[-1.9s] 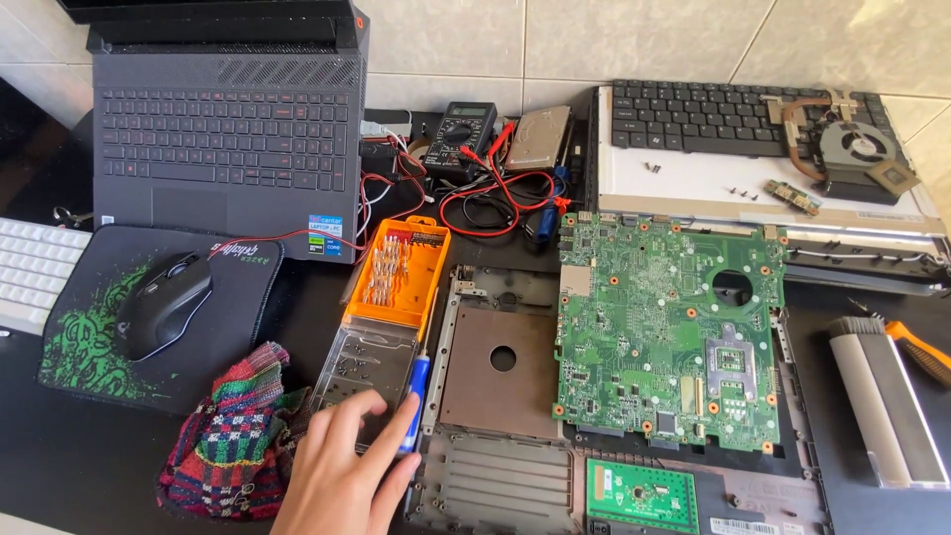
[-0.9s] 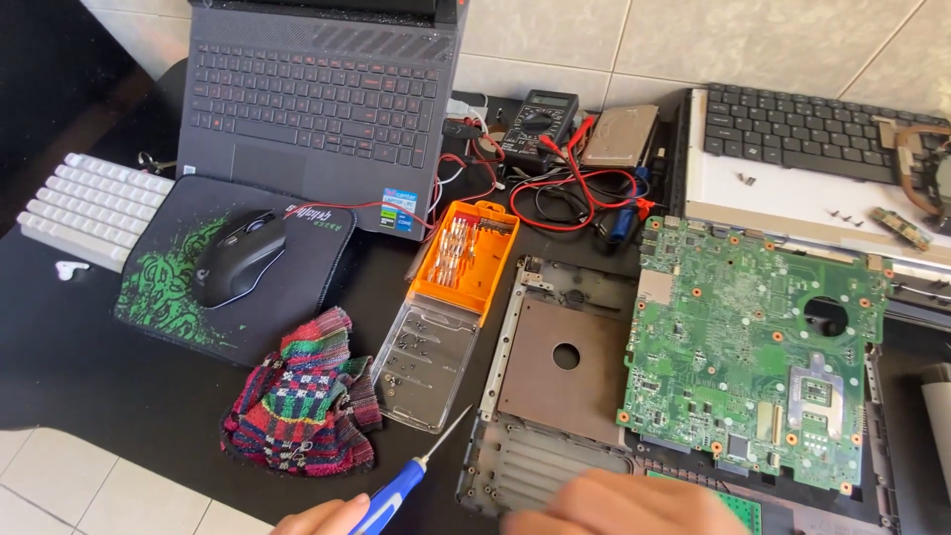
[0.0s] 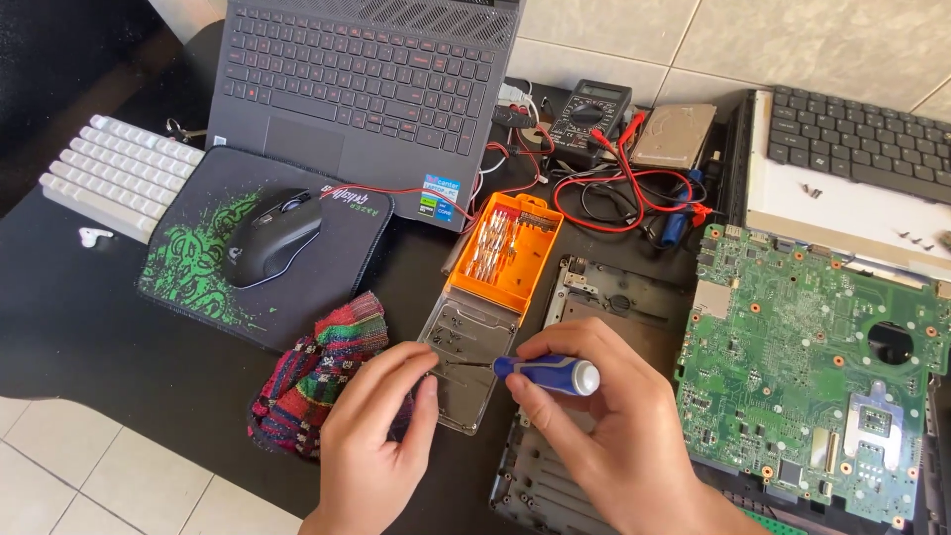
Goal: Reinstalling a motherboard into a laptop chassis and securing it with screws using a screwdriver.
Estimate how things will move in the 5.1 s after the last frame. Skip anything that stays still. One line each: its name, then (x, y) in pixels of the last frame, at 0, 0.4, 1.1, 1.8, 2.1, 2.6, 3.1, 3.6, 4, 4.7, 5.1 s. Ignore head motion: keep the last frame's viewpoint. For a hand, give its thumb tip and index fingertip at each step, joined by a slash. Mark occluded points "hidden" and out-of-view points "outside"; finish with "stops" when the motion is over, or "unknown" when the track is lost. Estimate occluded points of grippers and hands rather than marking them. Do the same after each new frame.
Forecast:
blue-handled screwdriver: (528, 372) (529, 369) (853, 479) (925, 523) (933, 523) outside (950, 482) (854, 437) (822, 445) (799, 454) hidden
tiny dark screw: hidden hidden (634, 420) (705, 452) (717, 456) (737, 460) (768, 467) hidden hidden hidden hidden
left hand: (429, 379)/(435, 359) (428, 380)/(437, 362) (634, 436)/(642, 401) (697, 457)/(703, 447) (705, 460)/(709, 454) (718, 466)/(731, 457) (722, 455)/(726, 453) (741, 471)/(745, 475) (721, 458)/(724, 467) (709, 453)/(668, 462) (701, 454)/(668, 467)
right hand: (515, 383)/(520, 363) (516, 381)/(521, 362) (874, 505)/(871, 459) outside/(947, 507) outside/(947, 503) (935, 508)/outside (881, 491)/(923, 435) (789, 449)/(814, 376) (799, 469)/(776, 368) (785, 471)/(759, 403) (821, 508)/(744, 432)

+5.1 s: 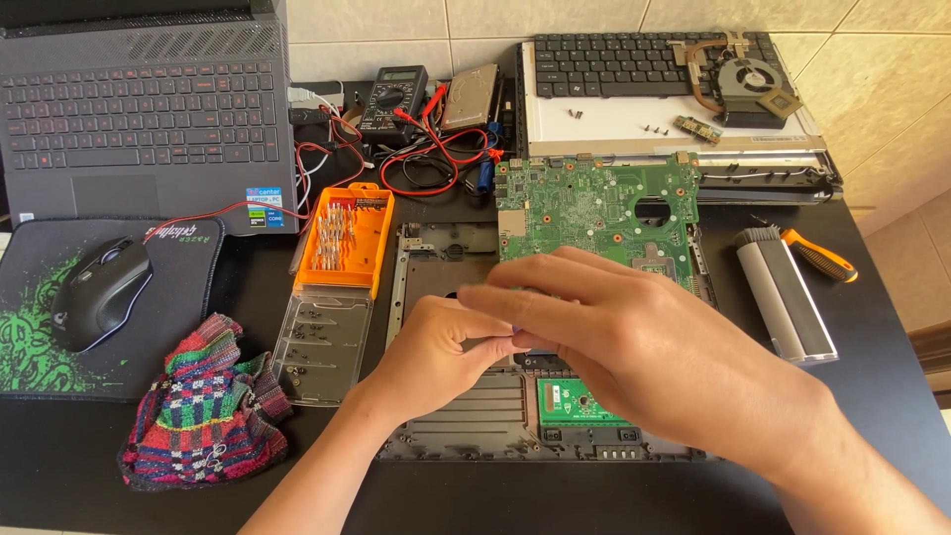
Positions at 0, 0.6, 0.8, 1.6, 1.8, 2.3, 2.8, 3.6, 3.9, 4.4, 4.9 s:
left hand: (526, 340)/(502, 359) (510, 340)/(514, 363) (515, 340)/(501, 370) (496, 309)/(506, 308) (483, 263)/(488, 253) (511, 270)/(500, 278) (512, 270)/(498, 279) (511, 269)/(499, 278) (511, 269)/(501, 275) (509, 268)/(500, 274) (508, 264)/(500, 250)
right hand: (538, 328)/(467, 292) (531, 344)/(478, 305) (581, 350)/(465, 297) (542, 350)/(487, 349) (585, 372)/(538, 378) (557, 368)/(547, 376) (558, 372)/(548, 366) (577, 371)/(550, 375) (589, 364)/(561, 368) (515, 376)/(556, 365) (629, 316)/(641, 310)

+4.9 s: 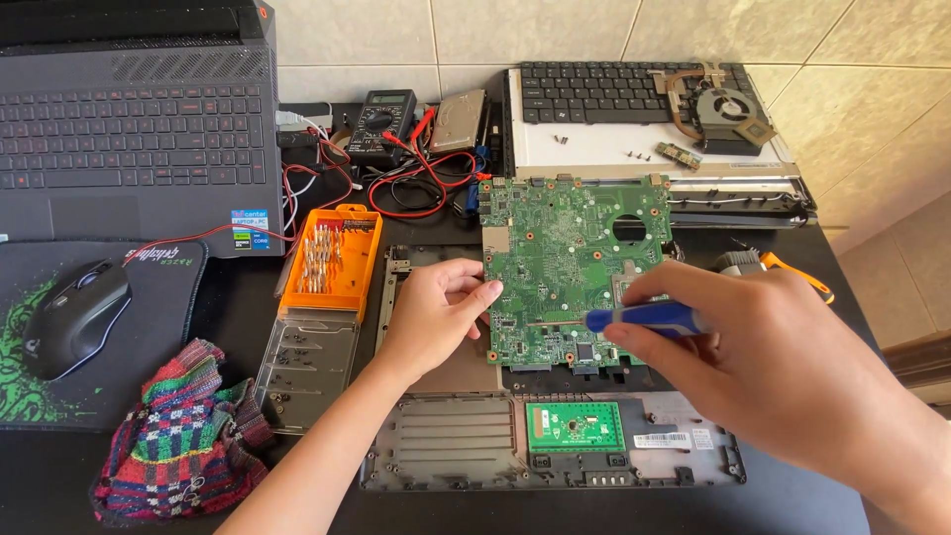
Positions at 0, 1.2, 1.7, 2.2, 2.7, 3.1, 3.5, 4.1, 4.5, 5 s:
blue-handled screwdriver: (624, 318) (344, 366) (369, 354) (565, 294) (580, 299) (598, 288) (596, 288) (600, 279) (623, 286) (657, 314)
tiny dark screw: hidden hidden (288, 362) (448, 291) (479, 299) (481, 290) (475, 290) (482, 296) (503, 303) hidden
left hand: (496, 285)/(489, 271) (257, 226)/(282, 227) (278, 234)/(300, 235) (439, 303)/(458, 287) (470, 305)/(483, 302) (468, 300)/(478, 289) (464, 301)/(473, 285) (476, 307)/(485, 291) (492, 325)/(497, 283) (587, 341)/(593, 331)
right hand: (617, 339)/(628, 333) (341, 382)/(350, 363) (376, 370)/(383, 341) (580, 312)/(580, 287) (591, 316)/(591, 293) (606, 306)/(606, 283) (604, 305)/(603, 282) (618, 291)/(619, 265) (639, 298)/(639, 272) (636, 337)/(654, 293)

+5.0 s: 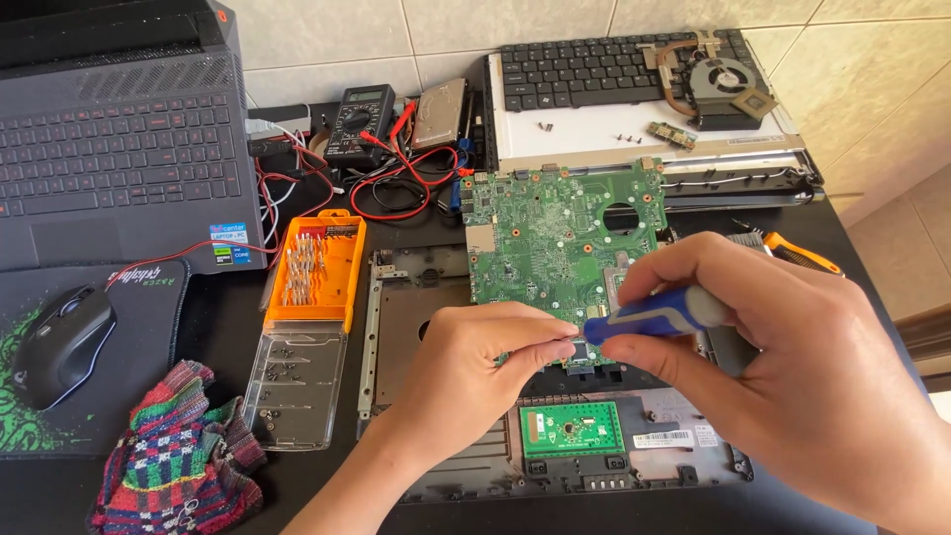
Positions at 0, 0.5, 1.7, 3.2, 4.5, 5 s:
blue-handled screwdriver: (636, 321) (593, 321) (579, 333) (567, 372) hidden hidden
left hand: (568, 348)/(574, 337) (571, 360)/(578, 364) (566, 360)/(564, 373) (555, 363)/(567, 374) (485, 291)/(477, 275) (483, 290)/(474, 272)
right hand: (614, 347)/(632, 298) (606, 339)/(570, 275) (587, 353)/(552, 298) (613, 375)/(523, 321) (637, 379)/(614, 404) (607, 389)/(593, 390)

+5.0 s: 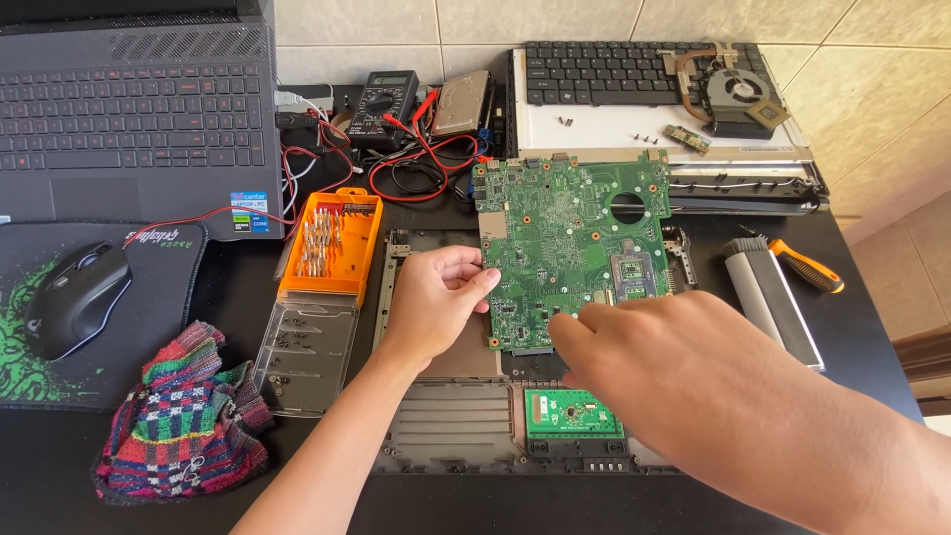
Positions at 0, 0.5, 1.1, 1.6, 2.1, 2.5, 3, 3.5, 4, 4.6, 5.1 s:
blue-handled screwdriver: hidden hidden (579, 353) (594, 336) (347, 331) (334, 338) (353, 332) (572, 295) (629, 312) (668, 321) (670, 322)
tiny dark screw: hidden hidden hidden hidden hidden hidden hidden (462, 296) (516, 305) (530, 308) (532, 303)
left hand: (496, 273)/(487, 257) (494, 274)/(485, 249) (494, 275)/(484, 247) (471, 264)/(473, 266) (249, 255)/(278, 260) (235, 268)/(263, 271) (242, 271)/(267, 270) (446, 324)/(453, 291) (512, 315)/(515, 312) (525, 320)/(533, 307) (526, 315)/(533, 305)
right hand: (614, 370)/(601, 369) (560, 382)/(600, 373) (578, 375)/(619, 372) (582, 356)/(599, 343) (337, 350)/(341, 328) (326, 354)/(331, 336) (348, 352)/(353, 329) (582, 314)/(578, 292) (643, 334)/(634, 303) (689, 341)/(675, 309) (692, 338)/(679, 311)

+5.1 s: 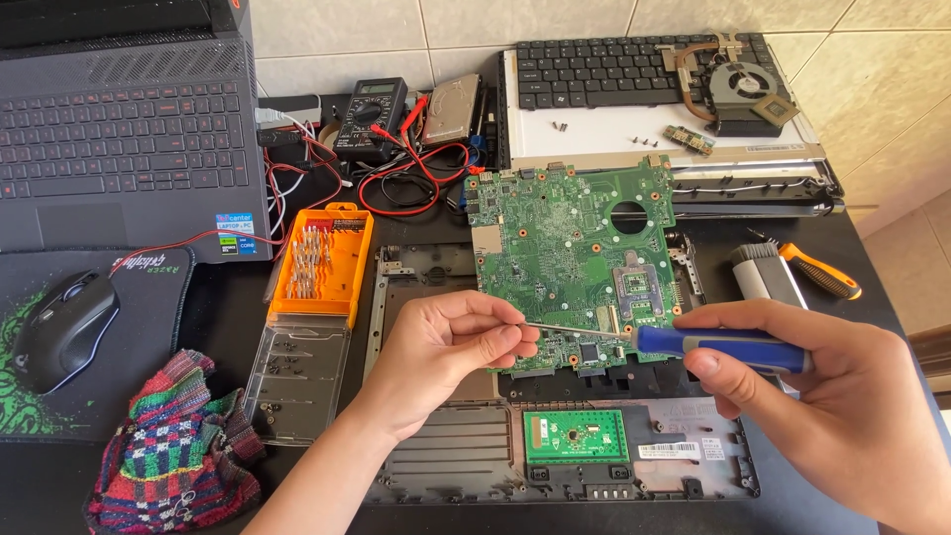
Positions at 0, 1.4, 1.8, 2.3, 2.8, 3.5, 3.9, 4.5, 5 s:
blue-handled screwdriver: (672, 342) (734, 329) (683, 331) (639, 332) (631, 335) (622, 373) (618, 362) (608, 374) hidden
left hand: (519, 338)/(526, 326) (588, 375)/(593, 328) (610, 360)/(620, 351) (597, 358)/(613, 365) (598, 360)/(586, 380) (592, 365)/(603, 375) (581, 359)/(595, 380) (588, 371)/(600, 385) (487, 268)/(468, 275)
right hand: (696, 361)/(682, 329) (732, 339)/(751, 287) (663, 360)/(674, 271) (653, 357)/(612, 283) (642, 361)/(600, 289) (639, 385)/(594, 350) (655, 370)/(581, 332) (655, 383)/(598, 373) (571, 410)/(625, 394)

